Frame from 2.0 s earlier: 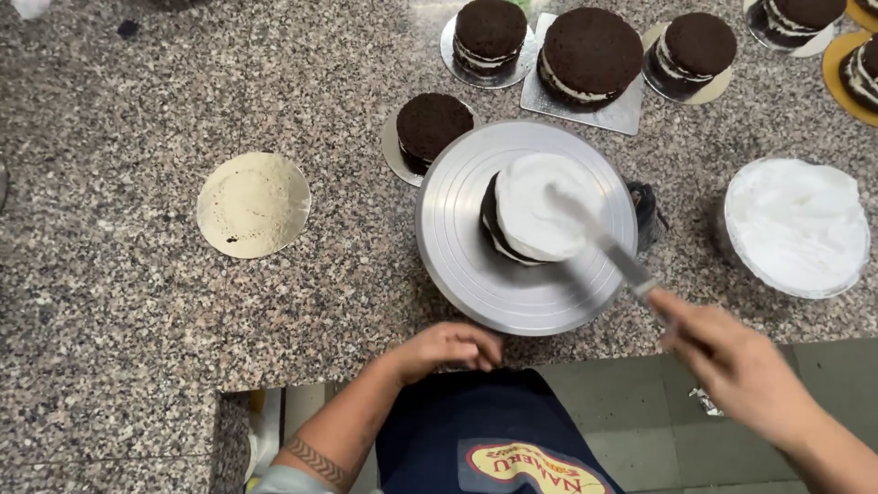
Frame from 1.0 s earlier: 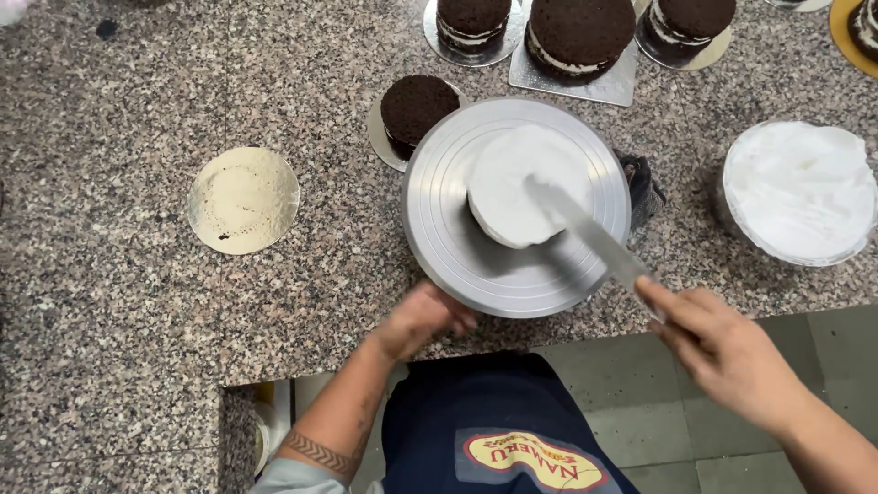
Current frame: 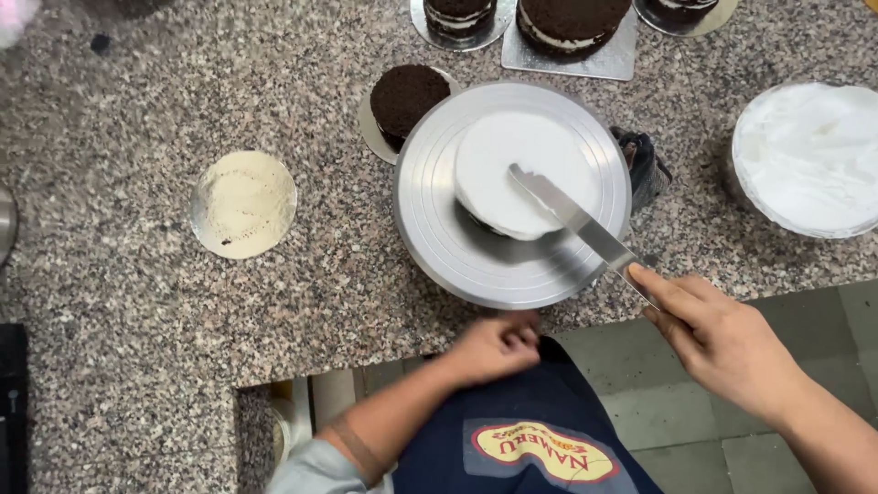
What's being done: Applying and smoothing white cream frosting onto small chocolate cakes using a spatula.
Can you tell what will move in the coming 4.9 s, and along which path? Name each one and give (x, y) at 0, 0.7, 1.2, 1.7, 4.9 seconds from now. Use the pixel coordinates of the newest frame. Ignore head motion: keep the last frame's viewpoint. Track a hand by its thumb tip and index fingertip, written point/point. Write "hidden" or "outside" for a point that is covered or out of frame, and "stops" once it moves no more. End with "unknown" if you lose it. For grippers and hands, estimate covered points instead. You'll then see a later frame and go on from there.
long metal spatula with black handle: (613, 254) (589, 277) (822, 284) (790, 293) hidden
round silver cake turntable: (512, 195) (517, 200) (511, 199) (506, 200) (480, 191)
small chocolate cake with white frosting: (523, 176) (519, 178) (515, 180) (491, 163) (491, 163)
left hand: (518, 336)/(513, 319) (536, 342)/(536, 323) (499, 322)/(501, 304) (499, 322)/(500, 303) (496, 334)/(499, 324)
right hand: (647, 318)/(629, 260) (634, 334)/(611, 279) (793, 332)/(826, 302) (793, 313)/(797, 285) unknown

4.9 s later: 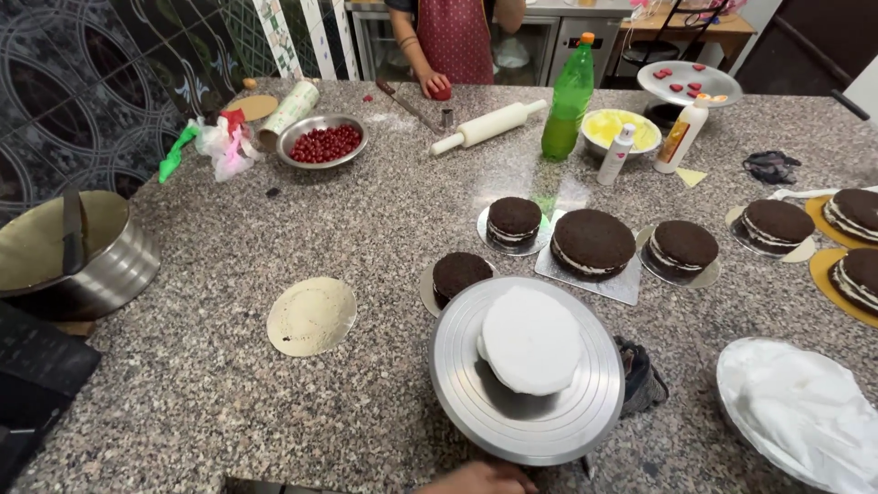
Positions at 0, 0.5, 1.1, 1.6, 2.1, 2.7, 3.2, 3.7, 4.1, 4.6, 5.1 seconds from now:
long metal spatula with black handle: hidden (766, 399) (598, 348) (584, 384) (559, 354) (566, 387) (564, 357) (577, 378) (562, 375) (537, 353) (675, 303)
small chocolate cake with white frosting: (530, 342) (530, 342) (556, 336) (567, 351) (554, 338) (550, 346) (555, 344) (553, 345) (549, 342) (551, 342) (540, 359)
left hand: outside (502, 461)/(515, 477) (510, 447)/(517, 435) (493, 437)/(501, 427) (499, 435)/(507, 422) (466, 402)/(471, 408) (516, 458)/(528, 450) (481, 416)/(491, 411) (485, 412)/(494, 405) (497, 427)/(504, 422) (456, 414)/(455, 417)

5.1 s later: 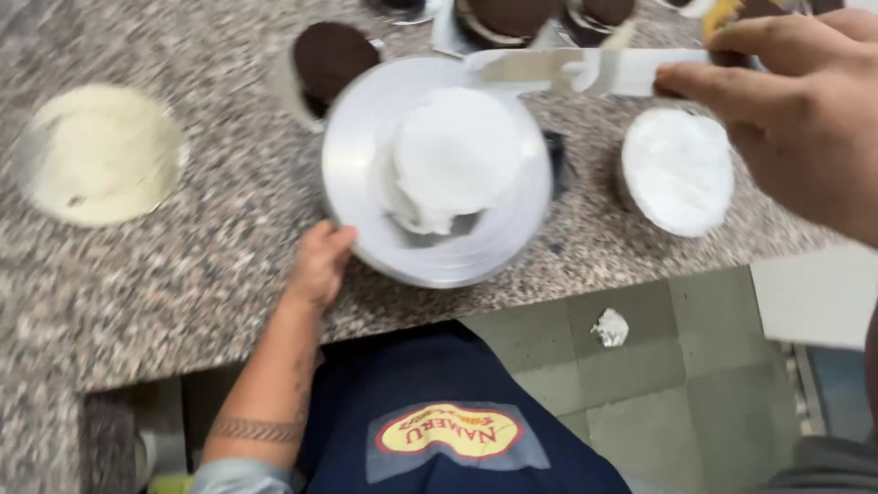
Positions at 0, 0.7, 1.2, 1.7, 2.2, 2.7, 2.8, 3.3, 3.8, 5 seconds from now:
long metal spatula with black handle: (658, 73) (707, 231) (720, 286) (773, 245) (741, 192) (521, 178) (512, 191) (513, 203) (502, 186) (786, 229)
round silver cake turntable: (436, 172) (427, 187) (416, 179) (418, 179) (440, 170) (443, 171) (444, 172) (445, 169) (447, 167) (441, 185)
left hand: (349, 230)/(349, 232) (320, 169)/(337, 165) (317, 156)/(343, 144) (317, 174)/(337, 161) (318, 177)/(338, 178) (410, 269)/(414, 255) (397, 259)/(401, 243) (383, 244)/(389, 226) (397, 251)/(400, 243) (372, 229)/(378, 213)
right hand: (722, 97)/(676, 76) (719, 241)/(708, 218) (726, 316)/(718, 285) (799, 252)/(758, 236) (778, 207)/(756, 198) (571, 203)/(522, 172) (579, 224)/(537, 179) (576, 221)/(559, 188) (576, 206)/(561, 172) (800, 250)/(770, 211)

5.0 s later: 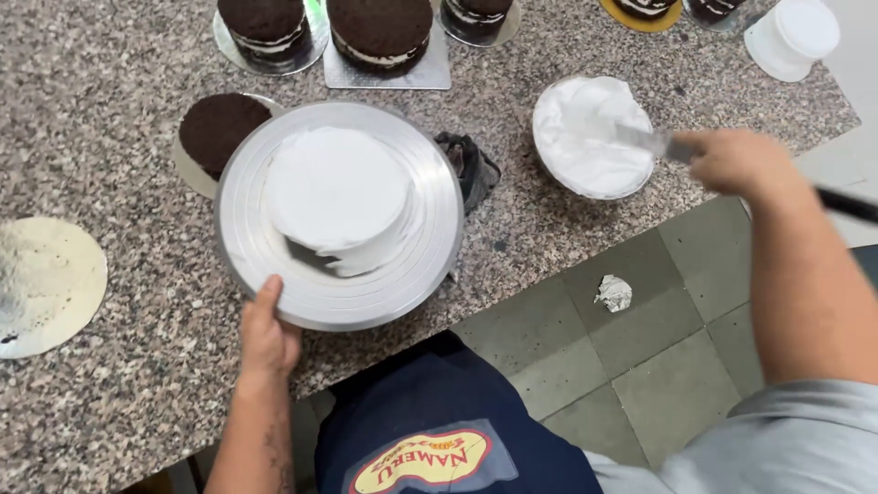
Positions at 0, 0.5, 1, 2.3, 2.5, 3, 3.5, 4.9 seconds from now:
long metal spatula with black handle: (686, 151) (639, 181) (651, 177) (310, 255) (331, 252) (346, 246) (339, 230) (457, 68)
round silver cake turntable: (339, 215) (346, 217) (339, 211) (293, 231) (294, 238) (295, 230) (300, 224) (331, 223)
small chocolate cake with white frosting: (339, 196) (339, 195) (339, 195) (309, 199) (311, 207) (313, 205) (310, 200) (321, 204)
left hand: (277, 281)/(286, 262) (258, 274)/(271, 253) (281, 284)/(288, 259) (314, 312)/(321, 293) (323, 319)/(326, 293) (321, 318)/(327, 283) (314, 304)/(322, 285) (367, 405)/(375, 381)
right hand: (703, 168)/(668, 138) (647, 189)/(627, 163) (662, 183)/(642, 164) (348, 255)/(319, 234) (382, 257)/(354, 235) (401, 256)/(357, 229) (393, 238)/(377, 216) (497, 107)/(474, 75)

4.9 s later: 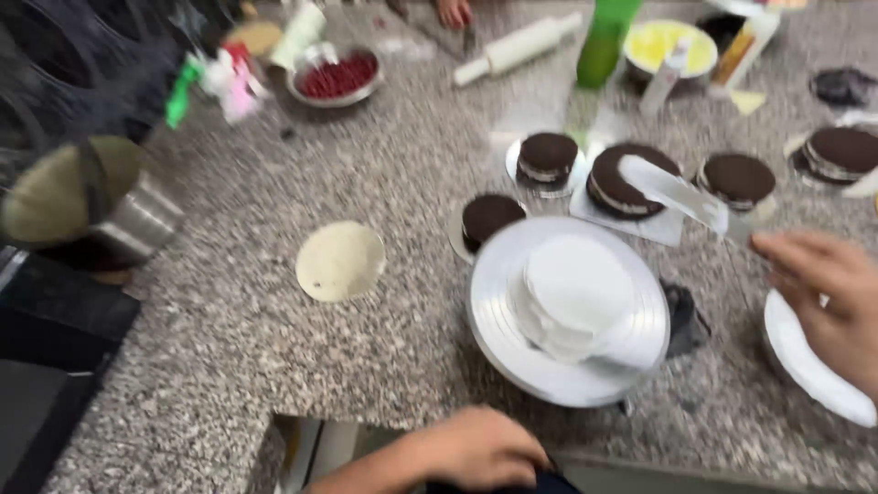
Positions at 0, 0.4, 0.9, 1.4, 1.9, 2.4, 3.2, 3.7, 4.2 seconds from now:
long metal spatula with black handle: (741, 231) (776, 272) (831, 309) (828, 328) outside (868, 396) outside (745, 294) (587, 308)
round silver cake turntable: (569, 310) (569, 310) (569, 310) (569, 310) (569, 310) (569, 310) (557, 296) (551, 292) (548, 292)
small chocolate cake with white frosting: (573, 291) (573, 291) (573, 291) (573, 291) (573, 291) (573, 291) (573, 291) (559, 277) (550, 279)
left hand: (527, 471)/(541, 455) (419, 61)/(433, 50) outside outside (364, 296)/(353, 297) (426, 341)/(421, 338) (416, 322)/(441, 337) (490, 347)/(496, 342) (511, 361)/(517, 341)
right hand: (770, 273)/(758, 241) (776, 319)/(787, 284) (826, 361)/(842, 333) (830, 372)/(841, 341) outside (865, 387)/(855, 377) outside/(862, 393) (794, 327)/(754, 298) (631, 324)/(624, 300)

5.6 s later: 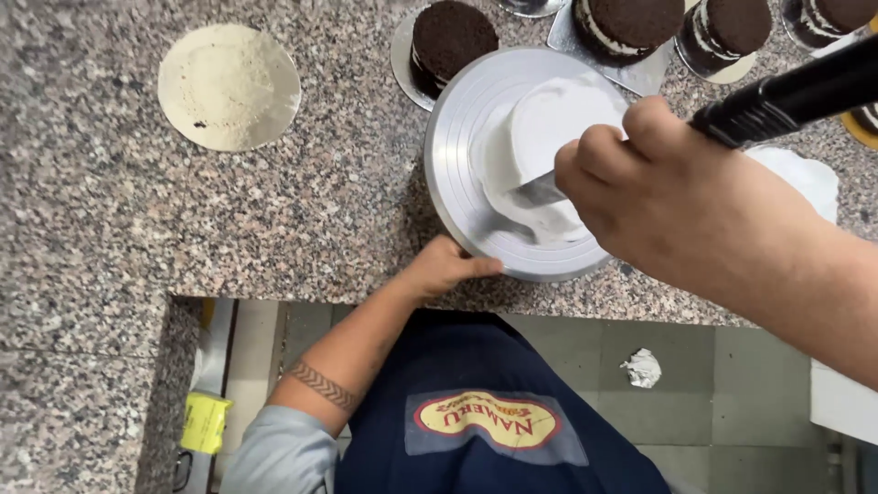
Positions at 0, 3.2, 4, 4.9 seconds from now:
long metal spatula with black handle: (597, 167) (709, 363) (749, 306) (712, 343)
round silver cake turntable: (532, 163) (512, 160) (512, 160) (523, 179)
small chocolate cake with white frosting: (560, 148) (515, 142) (515, 142) (526, 164)
right hand: (661, 199)/(651, 169) (717, 376)/(719, 350) (723, 336)/(753, 309) (714, 356)/(703, 337)

